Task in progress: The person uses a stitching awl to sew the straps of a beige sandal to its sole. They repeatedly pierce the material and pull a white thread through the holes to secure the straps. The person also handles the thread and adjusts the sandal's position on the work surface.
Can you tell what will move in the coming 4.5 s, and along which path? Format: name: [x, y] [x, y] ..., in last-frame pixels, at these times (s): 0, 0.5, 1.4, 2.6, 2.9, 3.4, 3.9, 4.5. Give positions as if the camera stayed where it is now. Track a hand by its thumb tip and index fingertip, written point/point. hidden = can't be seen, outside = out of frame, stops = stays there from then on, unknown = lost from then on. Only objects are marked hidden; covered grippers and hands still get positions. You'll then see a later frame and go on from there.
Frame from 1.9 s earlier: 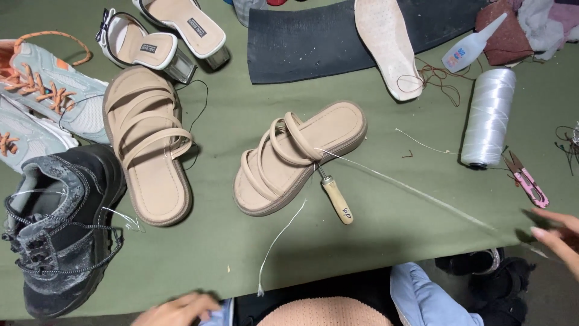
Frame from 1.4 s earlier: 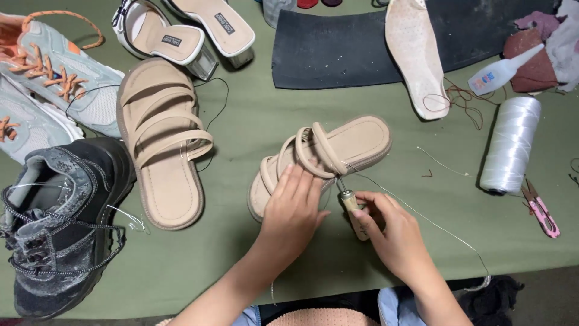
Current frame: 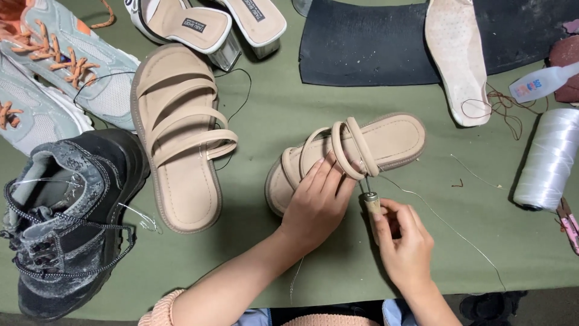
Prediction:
beige strappy sandal: [342, 158] [341, 162] [346, 164] [354, 166] [356, 168] [362, 173] [367, 179] [369, 183]
wooden-handled stitching awl: [375, 212] [376, 212] [382, 219] [383, 225] [386, 227] [391, 231] [393, 237] [392, 241]
left hand: [345, 180]/[351, 176] [350, 187]/[353, 168] [353, 188]/[353, 170] [357, 189]/[361, 173] [360, 191]/[360, 178] [367, 192]/[359, 189] [371, 196]/[364, 189] [371, 196]/[371, 182]
right hand: [383, 212]/[384, 206] [365, 209]/[370, 215] [378, 212]/[374, 214] [388, 216]/[374, 229] [385, 226]/[389, 218] [387, 227]/[385, 232] [394, 232]/[386, 241] [397, 233]/[378, 228]

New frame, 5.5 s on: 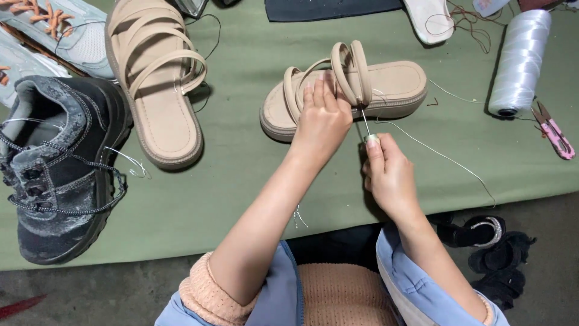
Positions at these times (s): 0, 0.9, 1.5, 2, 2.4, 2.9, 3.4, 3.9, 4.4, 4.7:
wooden-handled stitching awl: [374, 152] [380, 178] [444, 143] stops
white stitching thread: [441, 155] [366, 136] [362, 133] [364, 123] [362, 125] [368, 129] [363, 135] [362, 132] [415, 148] [417, 159]
left hand: [335, 101]/[336, 88] [340, 99]/[338, 76] [328, 106]/[331, 105] [337, 141]/[328, 139] [335, 136]/[323, 132] [355, 147]/[349, 130] [344, 150]/[349, 152] [360, 152]/[357, 148] [332, 154]/[322, 143] [299, 137]/[293, 126]
right hand: [373, 141]/[365, 148] [387, 164]/[375, 177] [434, 146]/[444, 134] [385, 128]/[394, 112] [370, 121]/[389, 105] [400, 109]/[399, 115] [374, 132]/[366, 132] [362, 139]/[360, 143] [477, 173]/[479, 182] [478, 186]/[479, 194]

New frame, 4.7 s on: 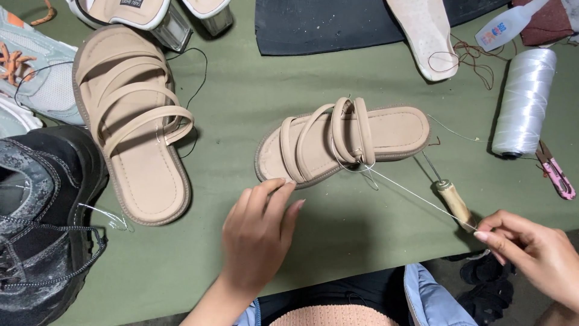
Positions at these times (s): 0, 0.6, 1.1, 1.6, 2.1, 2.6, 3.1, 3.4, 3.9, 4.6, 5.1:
beige strappy sandal: [340, 143] [350, 147] [350, 146] [351, 147] [350, 148] [340, 145] [319, 137] stops
white stitching thread: [416, 196] [417, 200] [400, 188] [384, 168] [461, 128] [449, 105] [350, 190] [367, 190] [349, 179] [350, 177] [346, 185]
left hand: [299, 201]/[292, 187] [311, 171]/[320, 168] [342, 179]/[325, 153] [346, 175]/[341, 132] [343, 176]/[341, 132] [329, 175]/[324, 138] [292, 163]/[304, 147] [307, 131]/[307, 134] [325, 134]/[345, 123] [340, 115]/[336, 116] [347, 120]/[341, 119]
right hand: [481, 233]/[482, 240] [494, 233]/[491, 240] [415, 182]/[403, 165] [407, 137]/[406, 144] [559, 79]/[562, 91] [559, 54]/[558, 50] [364, 220]/[346, 217] [396, 220]/[371, 228] [380, 222]/[358, 232] [372, 214]/[356, 228] [357, 243]/[347, 250]

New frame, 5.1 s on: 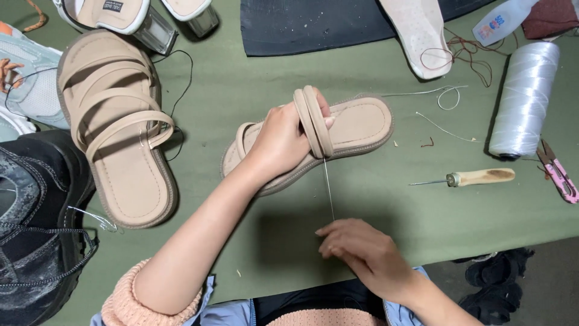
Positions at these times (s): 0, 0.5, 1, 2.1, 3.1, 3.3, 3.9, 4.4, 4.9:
white stitching thread: [328, 190] [347, 194] [347, 194] [347, 194] [347, 181] [342, 146] [339, 139] [323, 119] [307, 106]
left hand: [329, 123]/[323, 123] [300, 179]/[319, 158] [335, 207]/[335, 199] [301, 190]/[277, 143] [316, 189]/[319, 197] [298, 197]/[304, 206] [313, 206]/[301, 216] [349, 193]/[330, 210] [349, 194]/[329, 206]
right hand: [337, 250]/[328, 257] [383, 147]/[364, 133] [362, 152]/[344, 109] [334, 140]/[319, 126] [354, 138]/[353, 140] [375, 156]/[366, 149] [391, 93]/[385, 110] [326, 43]/[313, 55] [307, 24]/[303, 47]

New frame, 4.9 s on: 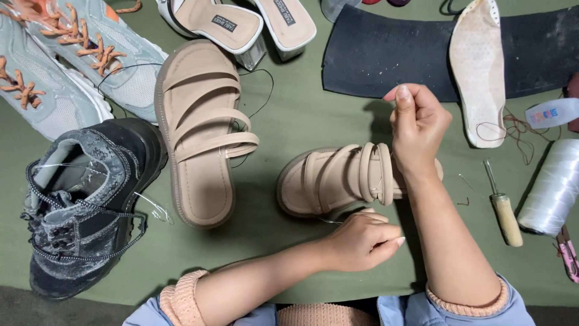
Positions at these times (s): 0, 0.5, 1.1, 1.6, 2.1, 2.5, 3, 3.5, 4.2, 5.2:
beige strappy sandal: [358, 179] [358, 179] [365, 185] [363, 173] [364, 160] [356, 157] [355, 158] [357, 160] [359, 155] [360, 152]
wooden-handled stitching awl: [504, 215] [504, 215] [504, 215] [504, 215] [504, 215] [504, 215] [504, 215] [494, 207] [390, 236] [384, 227]
white stitching thread: [385, 158] [379, 233] [406, 205] [400, 202] [413, 145] [357, 195] [360, 205] stops
left hand: [398, 240]/[375, 245] outside/[380, 298] [323, 218]/[329, 154] [315, 200]/[334, 143] [352, 193]/[342, 171] [360, 187]/[351, 169] [360, 193]/[359, 176] [365, 188]/[358, 177] [372, 175]/[376, 153] [353, 182]/[384, 127]
right hand: [402, 89]/[387, 103] [442, 114]/[433, 123] [438, 185]/[443, 172] [428, 217]/[434, 192] [493, 145]/[495, 135] [367, 217]/[365, 202] [401, 211]/[397, 199] [480, 201]/[500, 186] [386, 236]/[383, 207] [388, 225]/[382, 202]

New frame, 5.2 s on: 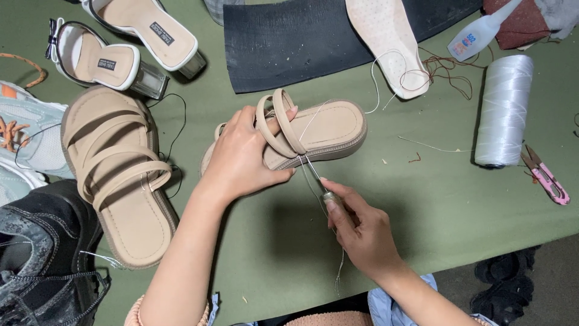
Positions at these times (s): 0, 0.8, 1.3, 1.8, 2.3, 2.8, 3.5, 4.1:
wooden-handled stitching awl: [335, 208] [336, 207] [336, 206] [336, 206] [330, 210] [325, 204] [330, 193] [333, 200]
left hand: [290, 173]/[296, 110] [290, 173]/[296, 110] [289, 173]/[295, 110] [289, 172]/[296, 111] [285, 169]/[295, 111] [292, 168]/[294, 107] [292, 172]/[288, 117] [290, 185]/[287, 119]
right hand: [332, 206]/[322, 184] [331, 205]/[322, 183] [330, 205]/[322, 183] [329, 206]/[324, 183] [326, 199]/[317, 182] [321, 197]/[317, 179] [324, 190]/[321, 169] [327, 198]/[326, 176]

